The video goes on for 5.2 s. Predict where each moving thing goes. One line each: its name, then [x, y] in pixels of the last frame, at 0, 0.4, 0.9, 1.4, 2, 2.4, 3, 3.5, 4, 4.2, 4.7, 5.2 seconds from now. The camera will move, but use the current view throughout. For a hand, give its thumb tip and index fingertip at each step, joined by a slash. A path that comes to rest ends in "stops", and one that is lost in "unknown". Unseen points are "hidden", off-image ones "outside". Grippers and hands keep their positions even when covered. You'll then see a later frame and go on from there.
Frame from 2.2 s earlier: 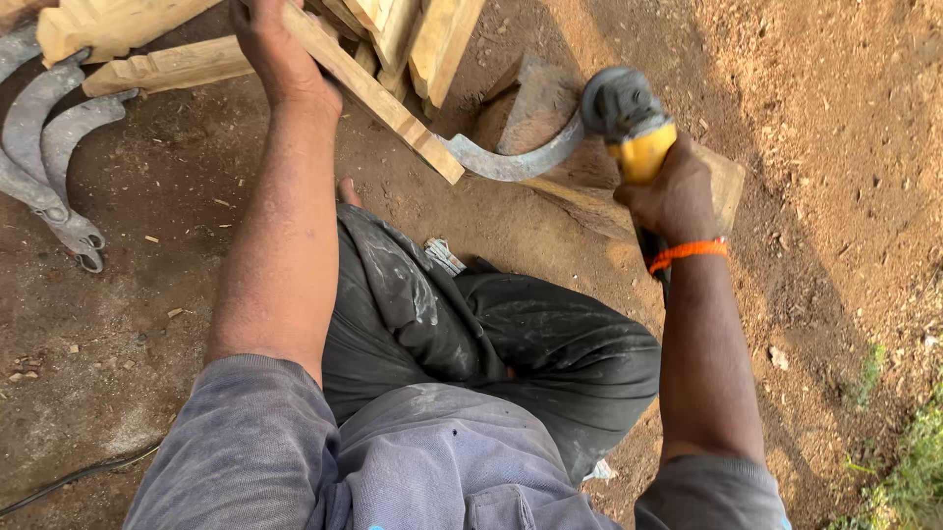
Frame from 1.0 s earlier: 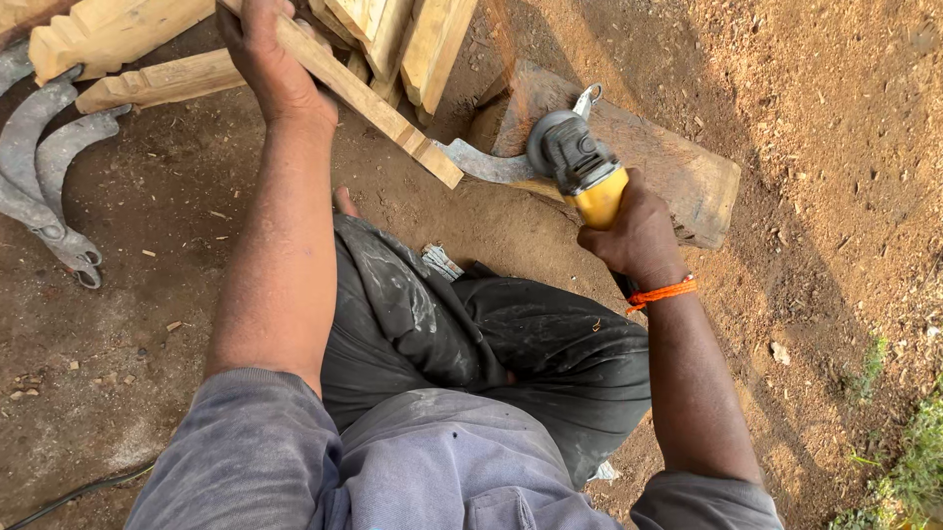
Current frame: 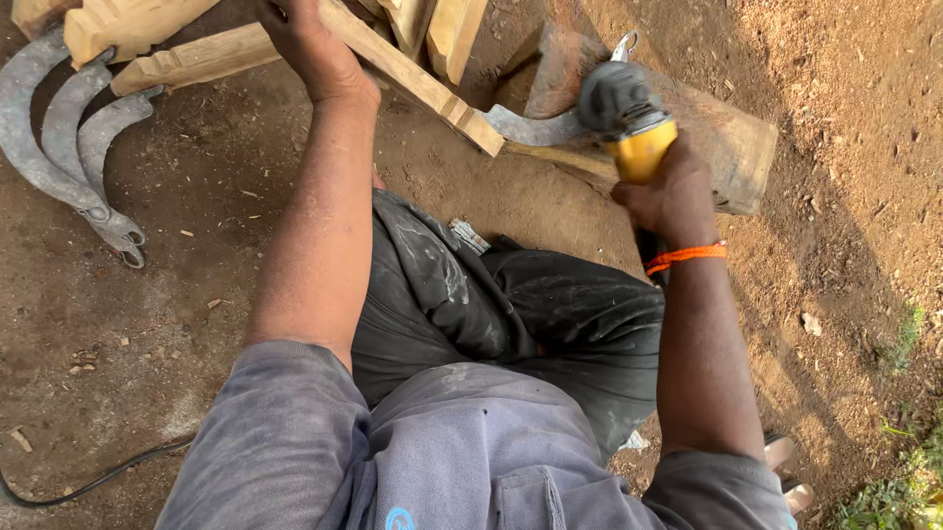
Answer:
yellow angle grinder: [642, 150] [634, 152] [618, 167] [602, 173] [579, 151] [571, 151] [618, 183] [635, 178] [628, 181] [591, 188] [579, 176] [604, 174]
left hand: outside outside outside outside outside outside outside outside stops
right hand: [615, 192]/[663, 149] [610, 193]/[652, 149] [595, 199]/[638, 152] [579, 210]/[613, 157] [570, 192]/[600, 138] [564, 194]/[595, 139] [604, 219]/[646, 169] [613, 214]/[657, 162] [605, 214]/[653, 163] [577, 224]/[624, 157] [563, 211]/[599, 158] [581, 210]/[621, 164]

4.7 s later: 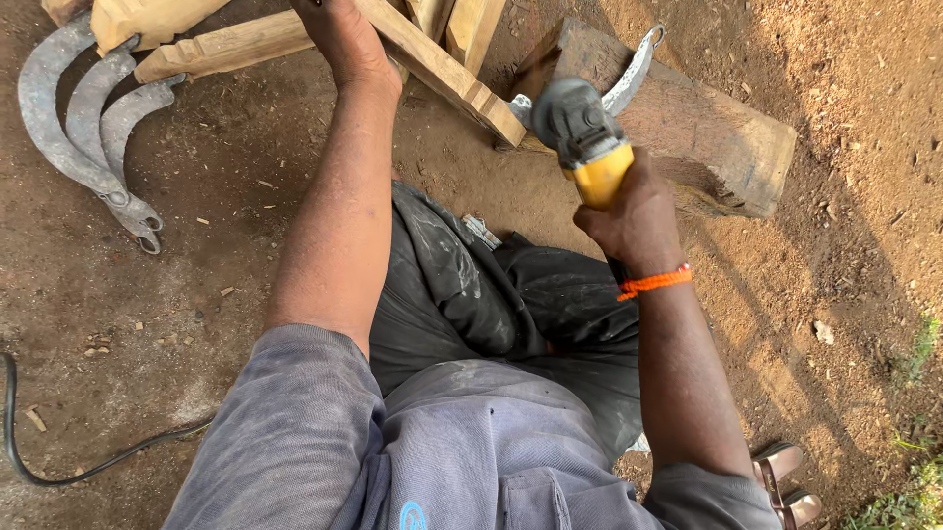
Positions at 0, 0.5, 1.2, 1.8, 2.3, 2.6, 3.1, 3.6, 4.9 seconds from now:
yellow angle grinder: [601, 177] [627, 176] [601, 169] [688, 146] [692, 146] [673, 169] [663, 184] [679, 158] [692, 149]
curved blade with wooden handle: [463, 88] [468, 86] [463, 86] [449, 94] [452, 101] [451, 105] [460, 102] stops
right hand: [583, 212]/[623, 159] [601, 211]/[644, 167] [589, 208]/[625, 150] [666, 180]/[704, 136] [669, 182]/[711, 127] [656, 202]/[693, 154] [648, 216]/[684, 163] [652, 192]/[691, 138] [676, 189]/[704, 141]

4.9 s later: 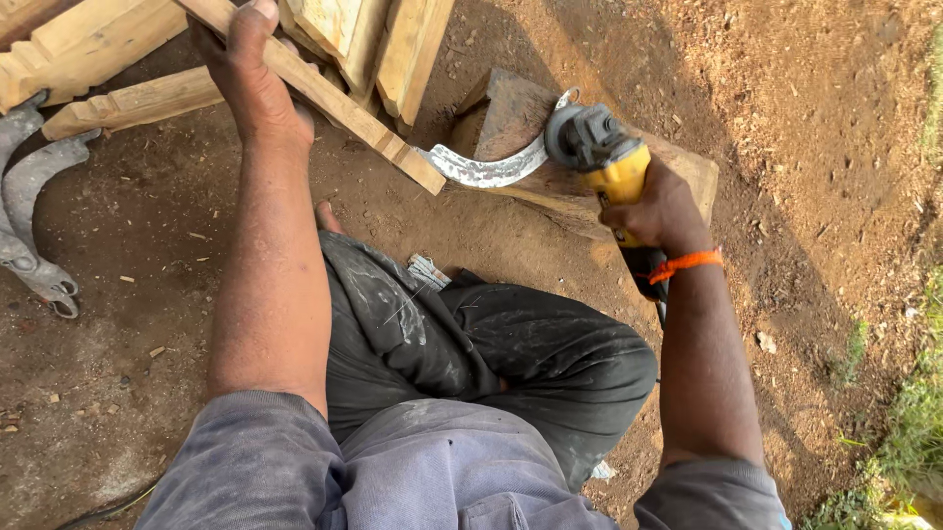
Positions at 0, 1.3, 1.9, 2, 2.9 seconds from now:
yellow angle grinder: [619, 180] [625, 173] [616, 211] [609, 221] [594, 194]
left hand: [273, 32]/[201, 3] [274, 26]/outside [274, 26]/outside [274, 24]/outside [251, 21]/[248, 4]
right hand: [607, 219]/[630, 172] [609, 206]/[618, 161] [611, 245]/[609, 207] [602, 254]/[601, 209] [573, 233]/[610, 184]

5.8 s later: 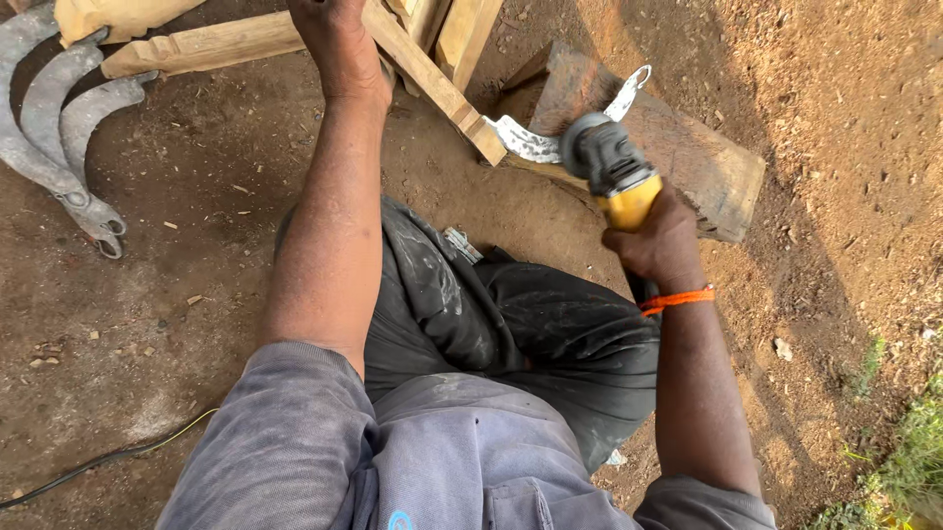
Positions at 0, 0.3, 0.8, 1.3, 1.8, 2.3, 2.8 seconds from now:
yellow angle grinder: [631, 203] [665, 175] [686, 149] [693, 140] [692, 139] [684, 152] [686, 135]
right hand: [607, 231]/[639, 180] [637, 210]/[673, 163] [661, 174]/[707, 132] stops

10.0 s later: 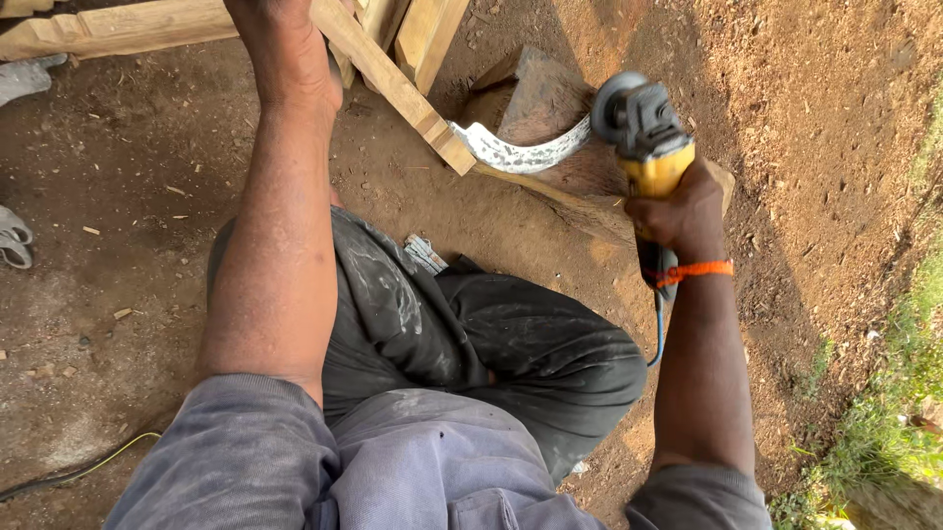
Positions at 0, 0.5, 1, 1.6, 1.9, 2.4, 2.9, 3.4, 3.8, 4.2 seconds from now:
yellow angle grinder: [657, 174] [655, 167] [668, 142] [691, 238] [654, 337] [644, 352] [633, 351] [624, 339] stops
curved blade with wooden handle: hidden [410, 110] [408, 115] [407, 131] [505, 311] [453, 285] [423, 243] [438, 211] [446, 221] [439, 214]
right hand: [628, 200]/[661, 156] [623, 189]/[656, 146] [643, 168]/[679, 125] [660, 251]/[684, 218] [658, 332]/[653, 299] [656, 358]/[643, 309] [643, 353]/[633, 309] [631, 340]/[625, 304] [630, 340]/[624, 304] [622, 339]/[623, 305]

